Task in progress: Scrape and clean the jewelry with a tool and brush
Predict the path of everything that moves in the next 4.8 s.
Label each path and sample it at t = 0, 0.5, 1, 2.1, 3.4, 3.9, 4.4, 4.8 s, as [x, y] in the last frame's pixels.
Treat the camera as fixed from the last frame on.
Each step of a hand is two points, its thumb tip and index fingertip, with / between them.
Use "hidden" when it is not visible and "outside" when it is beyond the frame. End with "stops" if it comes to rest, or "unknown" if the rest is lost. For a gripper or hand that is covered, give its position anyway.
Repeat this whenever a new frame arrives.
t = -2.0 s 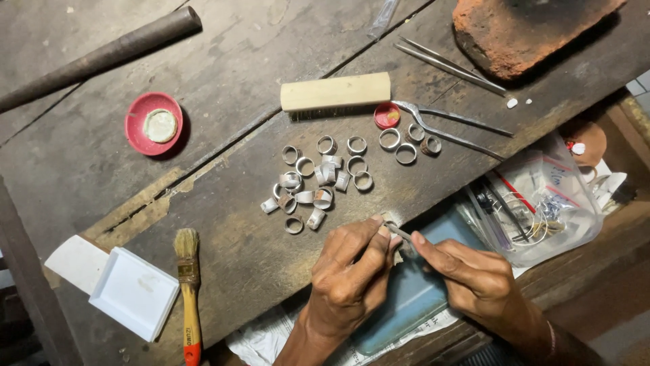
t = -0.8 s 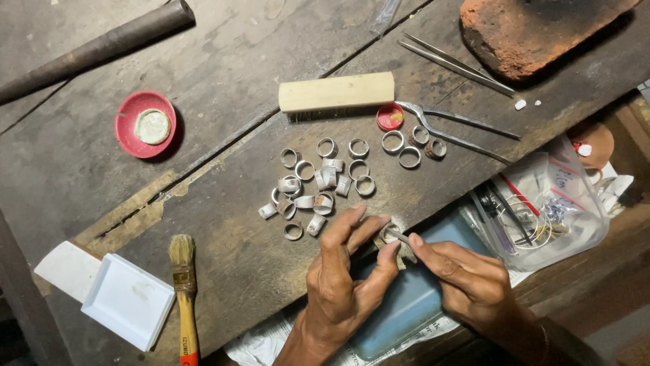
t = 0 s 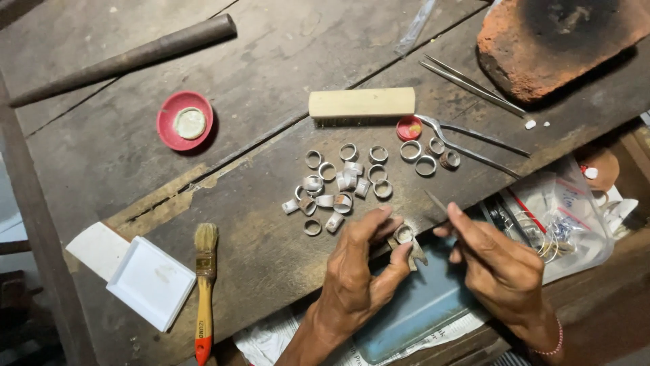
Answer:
red-handled needle file: [445, 208] [455, 100] [453, 82] [462, 97] stops
paintbrush with red-tipped handle: [205, 292] [205, 292] [205, 292] [204, 290] [362, 138] [314, 143] [305, 159] [363, 141]
silver ring: [404, 235] [342, 269] [352, 276] hidden [330, 196] [294, 190] [329, 200] hidden
pile of silver rings: [339, 186] [339, 186] [339, 186] [339, 186] [313, 157] [271, 154] [264, 158] [269, 160]
left hand: [409, 246]/[385, 212] [343, 274]/[339, 263] [363, 288]/[352, 291] [364, 293]/[366, 302] [338, 201]/[326, 201] [298, 192]/[284, 198] [328, 213]/[325, 211] [319, 210]/[322, 209]
right hand: [463, 236]/[450, 213] [503, 116]/[457, 99] [437, 114]/[420, 94] [217, 293]/[190, 290] [363, 170]/[355, 129] [320, 161]/[316, 141] [311, 165]/[312, 150] [361, 152]/[367, 139]

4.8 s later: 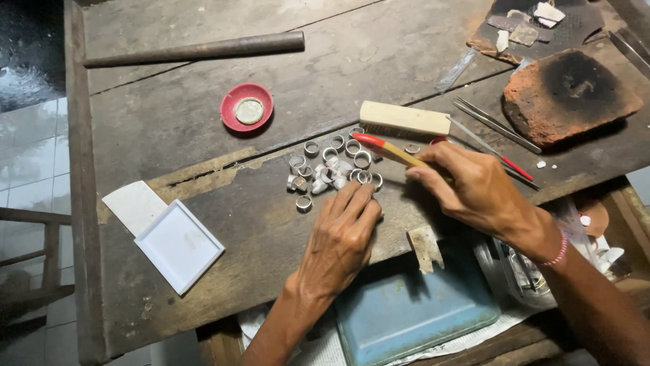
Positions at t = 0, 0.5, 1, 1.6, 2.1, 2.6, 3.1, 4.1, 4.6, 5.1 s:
paintbrush with red-tipped handle: [418, 164] [439, 139] [421, 119] [416, 140] [397, 134] [403, 128] [471, 164] [524, 167] [499, 174] [511, 176]
wooden brass-bristle brush: [404, 119] [404, 119] [404, 119] [398, 110] [406, 109] [397, 98] [375, 92] stops
pile of silver rings: [333, 166] [335, 159] [345, 160] [335, 159] [333, 153] [328, 157] [331, 158] [339, 143] stops
left hand: [372, 212]/[374, 213] [352, 207]/[354, 213] [383, 207]/[382, 209] [366, 180]/[378, 169] [353, 181]/[365, 174] [362, 178]/[368, 175] [356, 186]/[371, 181] [376, 192]/[386, 195] stops
right hand: [413, 172]/[419, 163] [434, 152]/[442, 146] [419, 130]/[420, 124] [405, 147]/[407, 138] [388, 141]/[387, 129] [392, 131]/[394, 124] [442, 176]/[437, 165] [506, 174]/[516, 168] [474, 177]/[475, 176] [492, 177]/[493, 179]

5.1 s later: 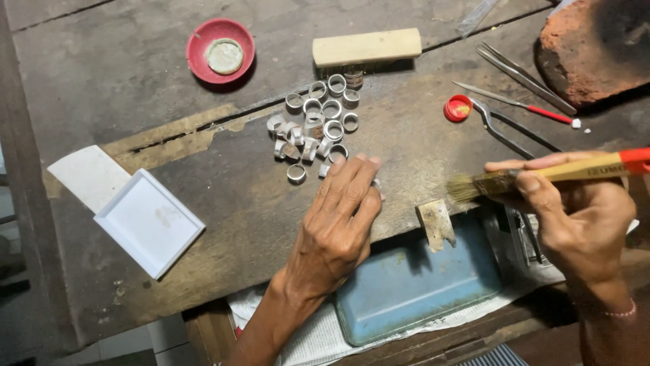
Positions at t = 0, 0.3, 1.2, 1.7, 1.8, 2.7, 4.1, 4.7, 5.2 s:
paintbrush with red-tipped handle: [543, 176] [477, 156] [464, 235] [432, 271] [410, 316] [445, 249] [515, 283] [504, 182] [533, 202]
silver ring: [376, 185] [365, 183] [341, 170] [286, 164] [266, 162] [267, 168] hidden [374, 197] [375, 197]
left hand: [371, 195]/[376, 197] [367, 195]/[367, 194] [346, 185]/[343, 187] [291, 177]/[290, 171] [268, 177]/[270, 171] [273, 180]/[275, 178] [357, 207]/[366, 213] [372, 206]/[371, 209] [372, 208]/[374, 205]
right hand: [516, 174]/[517, 175] [453, 182]/[450, 168] [460, 250]/[443, 233] [442, 297]/[412, 265] [413, 342]/[368, 290] [448, 258]/[423, 243] [485, 262]/[463, 231] [470, 180]/[475, 177] [498, 197]/[501, 195]

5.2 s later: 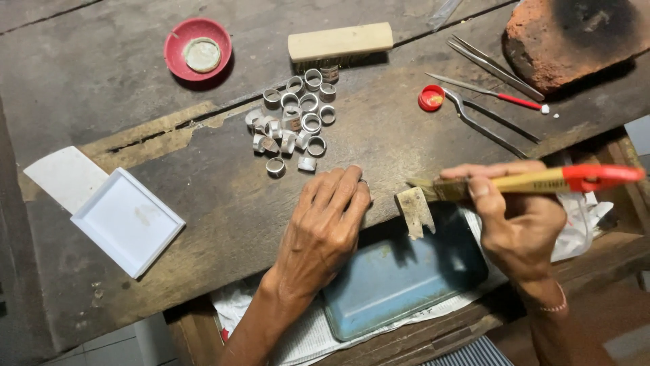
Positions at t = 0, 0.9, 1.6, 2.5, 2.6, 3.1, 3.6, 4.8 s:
paintbrush with red-tipped handle: [513, 183] [506, 258] [519, 250] [523, 271] [476, 279] [532, 249] [486, 257] [506, 229]
silver ring: [363, 183] [369, 182] hidden [397, 252] [396, 253] [393, 260] [391, 246] [395, 272]
left hand: [360, 194]/[362, 192] [367, 194]/[369, 190] [381, 207]/[380, 200] [394, 250]/[404, 229] [392, 251]/[404, 229] [381, 254]/[408, 248] [398, 260]/[402, 231] [396, 266]/[409, 248]
right hand: [480, 180]/[483, 178] [470, 251]/[477, 240] [471, 252]/[477, 232] [493, 263]/[456, 239] [478, 286]/[463, 258] [498, 235]/[459, 212] [481, 273]/[467, 243] [487, 230]/[461, 214]

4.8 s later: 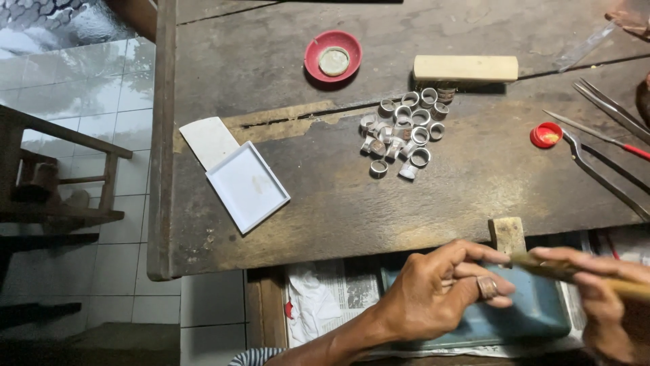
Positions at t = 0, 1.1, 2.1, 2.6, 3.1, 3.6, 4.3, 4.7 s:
paintbrush with red-tipped handle: [604, 282] [322, 164] stops
wooden brass-bristle brush: [465, 69] [453, 78] [519, 81] [522, 202] [520, 204] [525, 204] [518, 203] [514, 203]
silver ring: [487, 288] [479, 294] [481, 268] [471, 250] [461, 245] [457, 245] [449, 241] [450, 234]
left hand: [490, 282]/[507, 268] [471, 287]/[502, 282] [474, 263]/[500, 251] [463, 246]/[479, 239] [453, 236]/[470, 232] [452, 240]/[471, 236] [459, 249]/[473, 222] [464, 242]/[460, 206]
right hand: [575, 280]/[545, 256] [447, 84]/[432, 60] [522, 100]/[515, 63] [550, 210]/[531, 180] [553, 207]/[530, 190] [555, 209]/[534, 195] [549, 207]/[527, 192] [545, 207]/[524, 192]

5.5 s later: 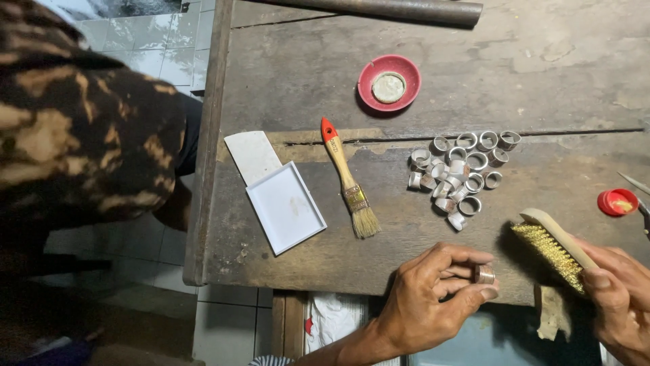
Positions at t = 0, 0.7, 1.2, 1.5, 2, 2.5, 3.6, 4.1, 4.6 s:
wooden brass-bristle brush: [556, 247] [553, 249] [555, 251] [590, 255] [584, 261] [502, 346] [545, 359] [572, 289] outside
silver ring: [484, 274] [491, 278] [488, 274] [488, 274] [515, 333] hidden [517, 299] [519, 311] [510, 309]
left hand: [492, 290]/[489, 260] [491, 289]/[501, 264] [492, 292]/[489, 265] [486, 292]/[487, 264] [509, 325]/[523, 311] [493, 306]/[498, 293] [514, 320]/[523, 282] [511, 321]/[509, 258] [511, 326]/[513, 298]
right hand: [595, 264]/[571, 241] [594, 271]/[567, 240] [598, 268]/[572, 240] [599, 293]/[621, 231] [604, 305]/[598, 258] [569, 362]/[519, 318] [594, 362]/[578, 314] [609, 326]/[583, 278] outside/[548, 325]

